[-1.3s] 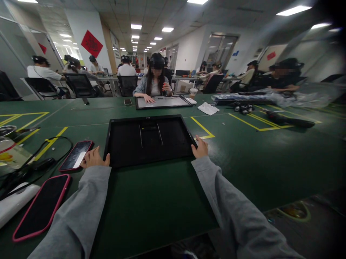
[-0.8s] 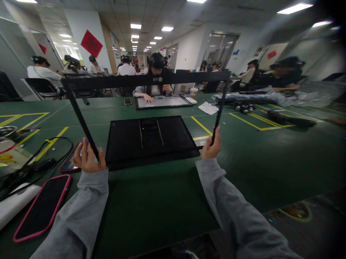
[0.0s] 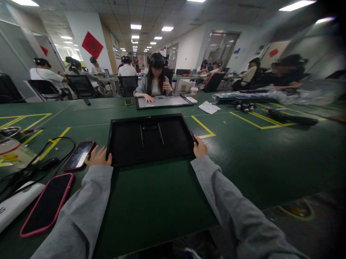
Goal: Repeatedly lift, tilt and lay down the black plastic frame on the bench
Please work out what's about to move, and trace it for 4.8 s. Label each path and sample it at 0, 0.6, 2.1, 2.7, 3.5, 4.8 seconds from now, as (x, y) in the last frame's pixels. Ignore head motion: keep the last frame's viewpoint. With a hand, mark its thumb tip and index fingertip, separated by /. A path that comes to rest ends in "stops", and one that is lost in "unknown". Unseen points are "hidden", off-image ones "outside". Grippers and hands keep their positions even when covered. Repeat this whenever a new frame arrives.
black plastic bezel frame: (152, 137) (151, 138) (175, 130) (175, 129) (156, 138) (154, 136)
black monitor back cover with stand: (152, 139) (151, 139) (175, 130) (175, 130) (156, 139) (155, 139)
right hand: (195, 143)/(194, 135) (190, 140)/(193, 132) (170, 154)/(168, 148) (176, 150)/(173, 144) (197, 142)/(199, 135) (199, 140)/(198, 132)

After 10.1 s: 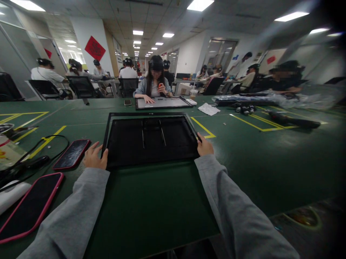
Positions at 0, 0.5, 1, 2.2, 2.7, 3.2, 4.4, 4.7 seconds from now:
black plastic bezel frame: (151, 137) (151, 125) (152, 137) (152, 139) stops
left hand: (107, 149)/(103, 145) (100, 147)/(92, 139) (107, 150)/(106, 146) (108, 151)/(105, 149) (109, 152)/(107, 151) (109, 153)/(106, 151) (112, 151)/(103, 141) (111, 152)/(109, 143)
right hand: (199, 140)/(198, 132) (206, 136)/(208, 125) (198, 142)/(195, 133) (197, 143)/(195, 135) (198, 142)/(193, 135) (197, 141)/(194, 136) (196, 141)/(198, 134) (197, 142)/(199, 134)

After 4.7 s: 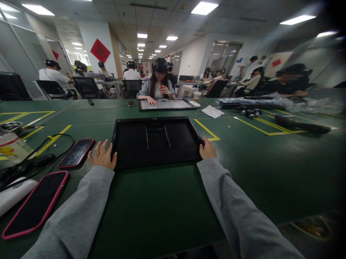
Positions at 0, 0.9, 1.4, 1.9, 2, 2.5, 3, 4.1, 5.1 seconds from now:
black plastic bezel frame: (157, 141) (159, 125) (156, 141) (156, 141) (156, 141) (155, 141) (158, 146) (169, 158) (174, 153)
black monitor back cover with stand: (157, 142) (157, 142) (157, 142) (156, 142) (156, 142) (155, 142) (158, 147) (169, 159) (174, 155)
left hand: (116, 152)/(114, 143) (108, 148)/(99, 136) (112, 152)/(113, 146) (113, 152)/(111, 146) (113, 151)/(111, 145) (115, 150)/(114, 147) (121, 161)/(123, 163) (132, 159)/(130, 167) (137, 149)/(136, 143)
right hand: (201, 145)/(203, 137) (219, 138)/(224, 126) (203, 146)/(199, 137) (202, 145)/(200, 137) (202, 145)/(199, 137) (200, 144)/(200, 137) (202, 144)/(208, 138) (197, 146)/(199, 142) (235, 177)/(217, 172)

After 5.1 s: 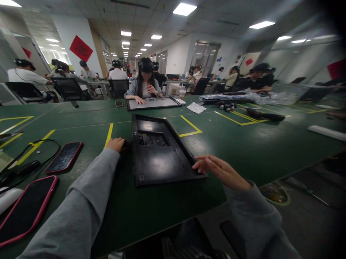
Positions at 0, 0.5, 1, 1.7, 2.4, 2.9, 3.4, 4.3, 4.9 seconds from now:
black plastic bezel frame: (161, 147) (150, 137) (140, 139) (142, 138) (142, 139) (142, 133) (141, 138) stops
black monitor back cover with stand: (161, 148) (150, 139) (139, 141) (142, 141) stops
left hand: (127, 147)/(126, 141) (143, 164)/(134, 157) (156, 170)/(154, 163) (88, 147)/(92, 147) (91, 149)/(93, 145) (85, 148)/(87, 140) (86, 149)/(91, 145) stops
right hand: (206, 159)/(195, 158) (196, 149)/(192, 144) (184, 131)/(187, 128) (190, 133)/(189, 131) (188, 134)/(191, 131) (193, 131)/(195, 127) (188, 132)/(190, 129) stops

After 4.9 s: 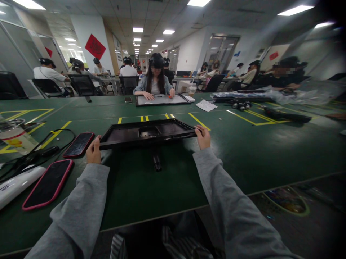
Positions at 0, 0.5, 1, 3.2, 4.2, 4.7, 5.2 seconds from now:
black plastic bezel frame: (148, 132) (147, 131) (147, 131) (147, 120) (147, 128) stops
left hand: (98, 139)/(101, 136) (97, 139)/(101, 136) (98, 139)/(101, 135) (94, 131)/(99, 127) (95, 139)/(101, 133) stops
right hand: (196, 129)/(197, 126) (195, 129)/(196, 127) (196, 129)/(197, 126) (200, 117)/(200, 114) (195, 127)/(196, 125) stops

